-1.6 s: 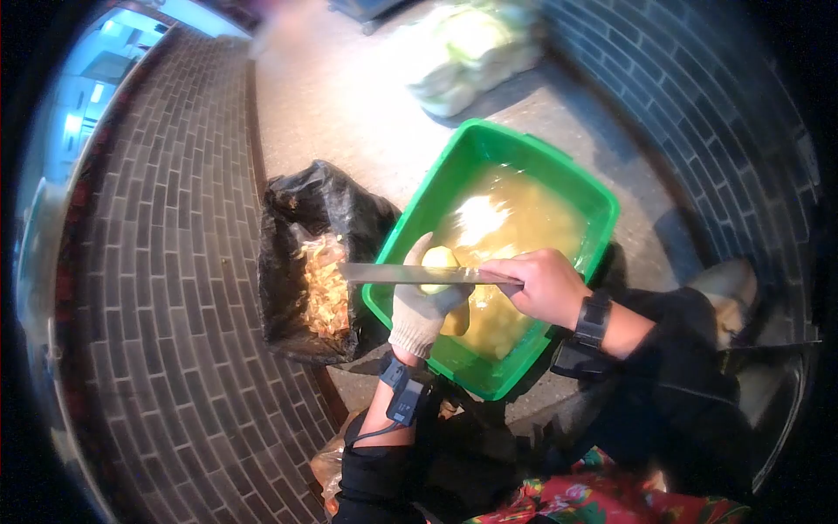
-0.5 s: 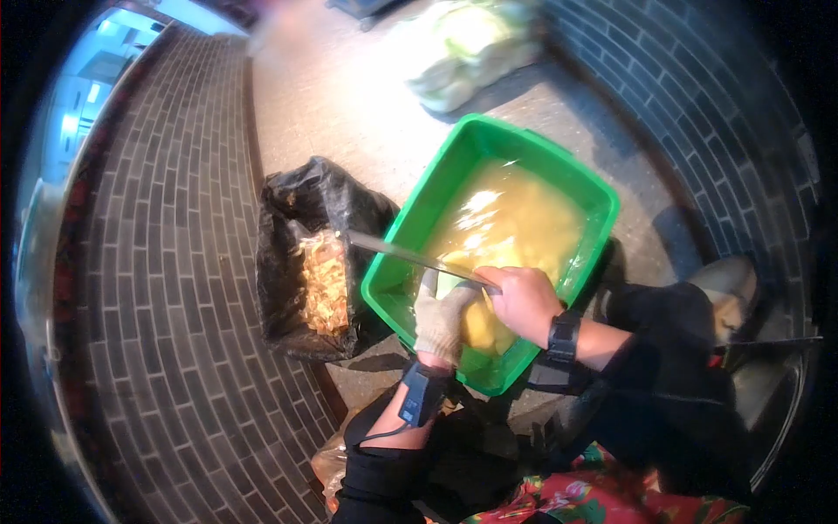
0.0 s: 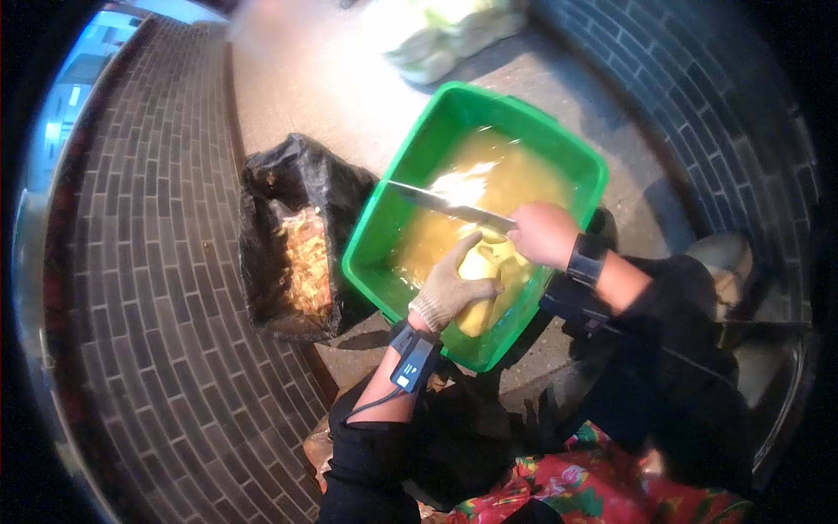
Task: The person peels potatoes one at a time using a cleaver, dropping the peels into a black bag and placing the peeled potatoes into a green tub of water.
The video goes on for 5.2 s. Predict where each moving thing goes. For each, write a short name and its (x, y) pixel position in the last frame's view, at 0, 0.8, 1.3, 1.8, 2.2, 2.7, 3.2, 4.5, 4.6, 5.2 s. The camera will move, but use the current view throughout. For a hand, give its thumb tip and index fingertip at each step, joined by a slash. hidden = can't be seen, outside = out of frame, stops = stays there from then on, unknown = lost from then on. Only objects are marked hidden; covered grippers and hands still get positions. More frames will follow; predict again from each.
steel cleaver: (457, 210) (425, 213) (411, 221) (445, 198) (450, 200) (427, 218) (423, 208) (439, 202) (435, 204) (432, 193)
peeled yellow potato: (477, 288) (425, 261) (434, 270) (458, 275) (438, 276) (433, 274) (446, 276) (435, 267) (434, 270) (446, 268)
left hand: (498, 285)/(473, 238) (442, 252)/(417, 218) (435, 252)/(414, 219) (464, 255)/(451, 225) (423, 247)/(445, 238) (431, 249)/(427, 224) (421, 235)/(453, 231) (407, 239)/(438, 224) (425, 250)/(436, 223) (432, 250)/(441, 221)
right hand: (510, 237)/(515, 234) (488, 241)/(487, 238) (471, 248)/(468, 244) (490, 237)/(498, 239) (505, 235)/(506, 232) (487, 249)/(491, 248) (476, 247)/(482, 247) (496, 242)/(498, 240) (492, 244)/(491, 241) (479, 246)/(482, 242)

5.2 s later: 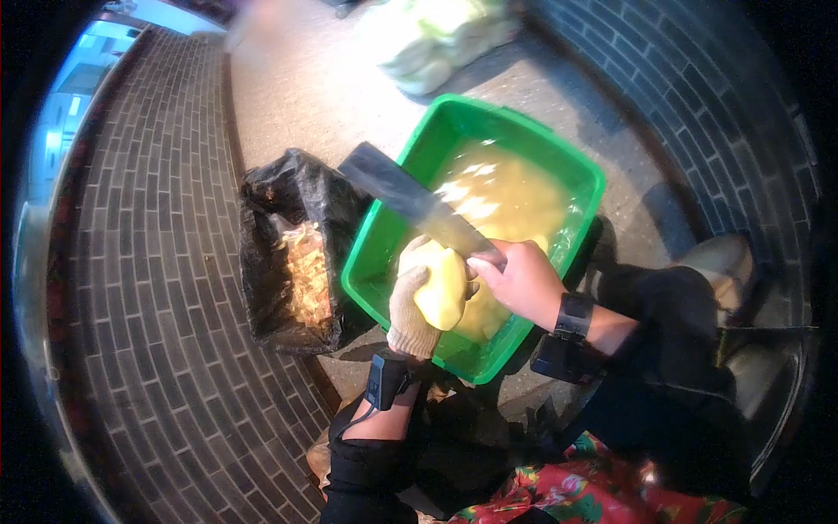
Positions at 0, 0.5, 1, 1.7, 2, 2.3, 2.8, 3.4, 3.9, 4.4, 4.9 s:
steel cleaver: (426, 211) (475, 192) (477, 180) (429, 214) (439, 201) (461, 201) (455, 193) (430, 218) (461, 198) (463, 217) (443, 208)
peeled yellow potato: (440, 286) (463, 283) (477, 297) (442, 288) (452, 282) (468, 294) (439, 279) (446, 284) (464, 280) (472, 292) (437, 266)
left hand: (425, 269)/(435, 239) (456, 279)/(442, 239) (478, 284)/(476, 252) (411, 254)/(451, 247) (414, 257)/(457, 247) (452, 263)/(471, 247) (426, 255)/(450, 250) (424, 256)/(455, 250) (446, 265)/(456, 245) (467, 271)/(481, 255) (412, 247)/(426, 231)
right hand: (473, 263)/(476, 258) (486, 249)/(488, 250) (514, 230)/(517, 228) (483, 261)/(481, 250) (478, 259)/(480, 255) (505, 241)/(511, 239) (500, 240)/(502, 237) (482, 265)/(482, 263) (485, 251)/(488, 254) (513, 253)/(521, 256) (494, 253)/(496, 251)

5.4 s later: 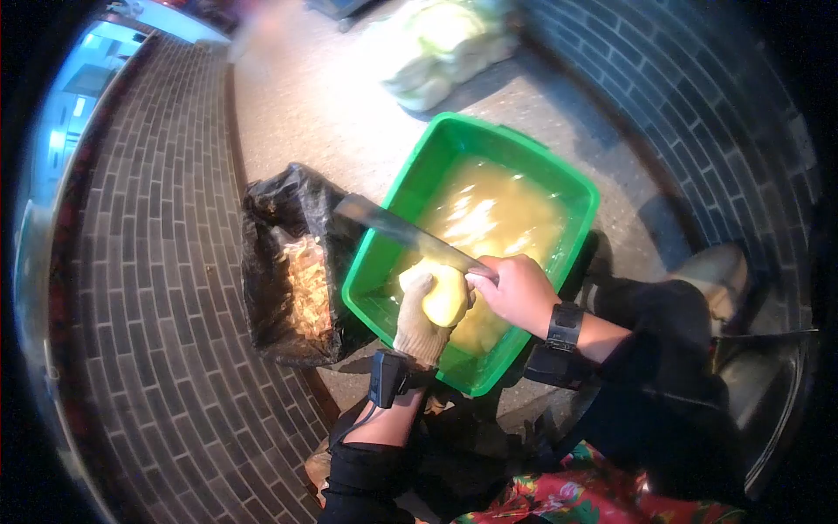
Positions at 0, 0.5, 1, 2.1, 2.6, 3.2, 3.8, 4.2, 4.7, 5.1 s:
steel cleaver: (419, 241) (439, 240) (457, 234) (428, 235) (461, 212) (434, 218) (417, 232) (458, 196) (464, 207) (436, 219)
peeled yellow potato: (440, 292) (460, 296) (470, 308) (449, 297) (472, 300) (430, 281) (434, 289) (471, 290) (464, 294) (440, 281)
left hand: (433, 279)/(450, 265) (462, 293)/(455, 268) (482, 306)/(469, 274) (433, 277)/(456, 269) (462, 283)/(467, 264) (402, 253)/(428, 243) (416, 272)/(443, 253) (459, 278)/(464, 244) (448, 268)/(462, 250) (416, 258)/(439, 245)
right hand: (472, 280)/(474, 280) (487, 277)/(494, 280) (513, 266)/(517, 266) (471, 276)/(475, 277) (501, 255)/(504, 256) (484, 268)/(489, 253) (469, 274)/(473, 274) (493, 247)/(500, 249) (508, 248)/(513, 247) (489, 264)/(488, 257)

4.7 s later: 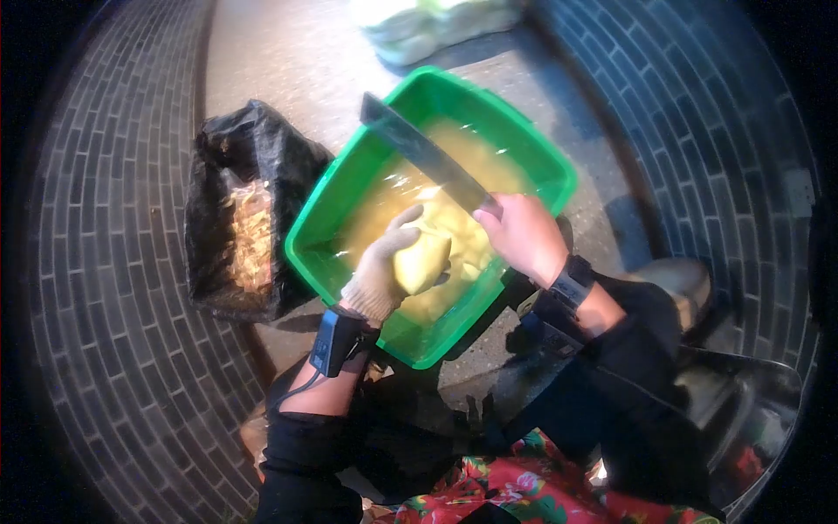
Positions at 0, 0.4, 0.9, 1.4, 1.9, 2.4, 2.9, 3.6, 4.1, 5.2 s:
steel cleaver: (436, 164) (404, 172) (409, 165) (431, 182) (409, 170) (382, 181) (393, 178) (443, 156) (386, 194) (421, 173)
peeled yellow potato: (422, 259) (398, 242) (412, 244) (431, 267) (393, 234) (396, 245) (406, 243) (403, 243) (398, 240) (411, 244)
left hand: (410, 228)/(425, 211) (374, 212)/(402, 202) (379, 220)/(416, 212) (430, 241)/(438, 229) (364, 210)/(399, 207) (372, 208)/(403, 213) (371, 222)/(398, 218) (386, 214)/(410, 215) (380, 212)/(402, 202) (396, 218)/(415, 220)
right hand: (478, 216)/(482, 217) (458, 230)/(456, 223) (442, 229)/(441, 228) (475, 225)/(481, 227) (458, 228)/(456, 217) (437, 237)/(438, 236) (432, 233)/(434, 233) (482, 215)/(480, 208) (445, 242)/(446, 235) (465, 224)/(470, 228)

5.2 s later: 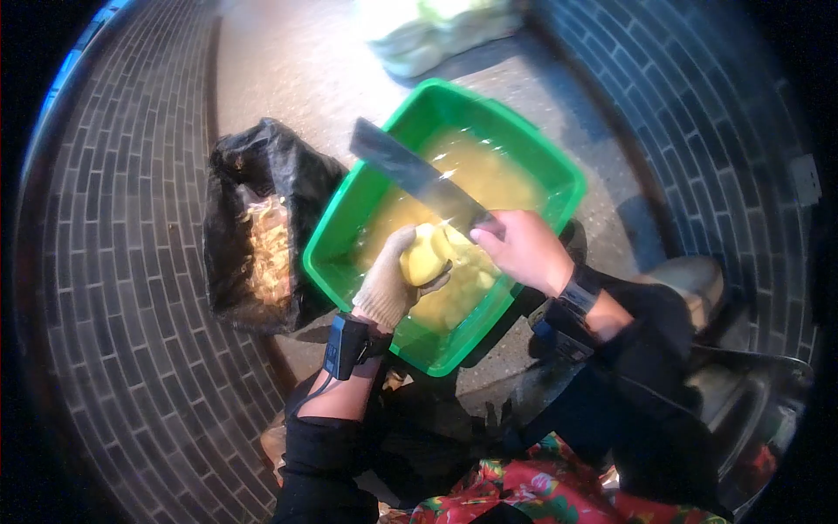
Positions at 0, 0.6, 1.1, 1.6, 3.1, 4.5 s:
steel cleaver: (431, 186) (415, 185) (399, 211) (401, 206) (471, 289) (373, 278)
peeled yellow potato: (424, 255) (402, 243) (414, 250) (426, 253) (378, 356) (379, 285)
left hand: (408, 231)/(427, 232) (384, 223)/(410, 221) (422, 241)/(412, 214) (419, 237)/(433, 216) (369, 349)/(374, 325) (403, 305)/(372, 252)
right hand: (475, 234)/(481, 238) (470, 234)/(472, 236) (463, 246)/(467, 245) (458, 244)/(457, 239) (488, 381)/(485, 370) (447, 310)/(445, 295)

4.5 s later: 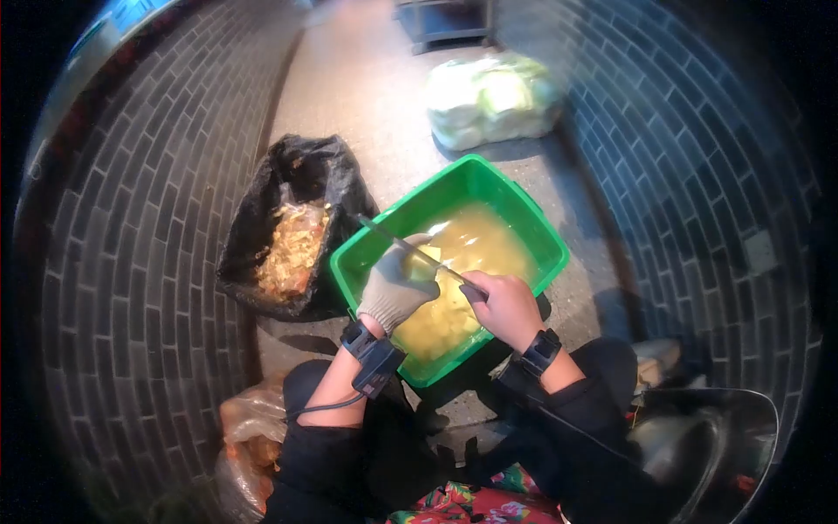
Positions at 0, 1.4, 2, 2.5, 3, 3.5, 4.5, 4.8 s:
steel cleaver: (422, 255) (481, 217) (446, 237) (456, 229) (474, 226) (477, 234) (457, 231) (450, 231)
peeled yellow potato: (422, 265) (443, 257) (443, 270) (445, 263) (451, 268) (455, 271) (440, 275) (439, 274)
left hand: (434, 282)/(424, 241) (453, 266)/(451, 251) (457, 284)/(444, 251) (470, 271)/(453, 255) (472, 280)/(449, 254) (476, 282)/(463, 263) (438, 257)/(447, 258) (427, 240)/(447, 256)
right hand: (466, 290)/(466, 281) (497, 271)/(499, 267) (472, 288)/(472, 281) (477, 283)/(473, 275) (480, 285)/(478, 280) (490, 281)/(489, 280) (470, 286)/(473, 280) (469, 282)/(470, 276)

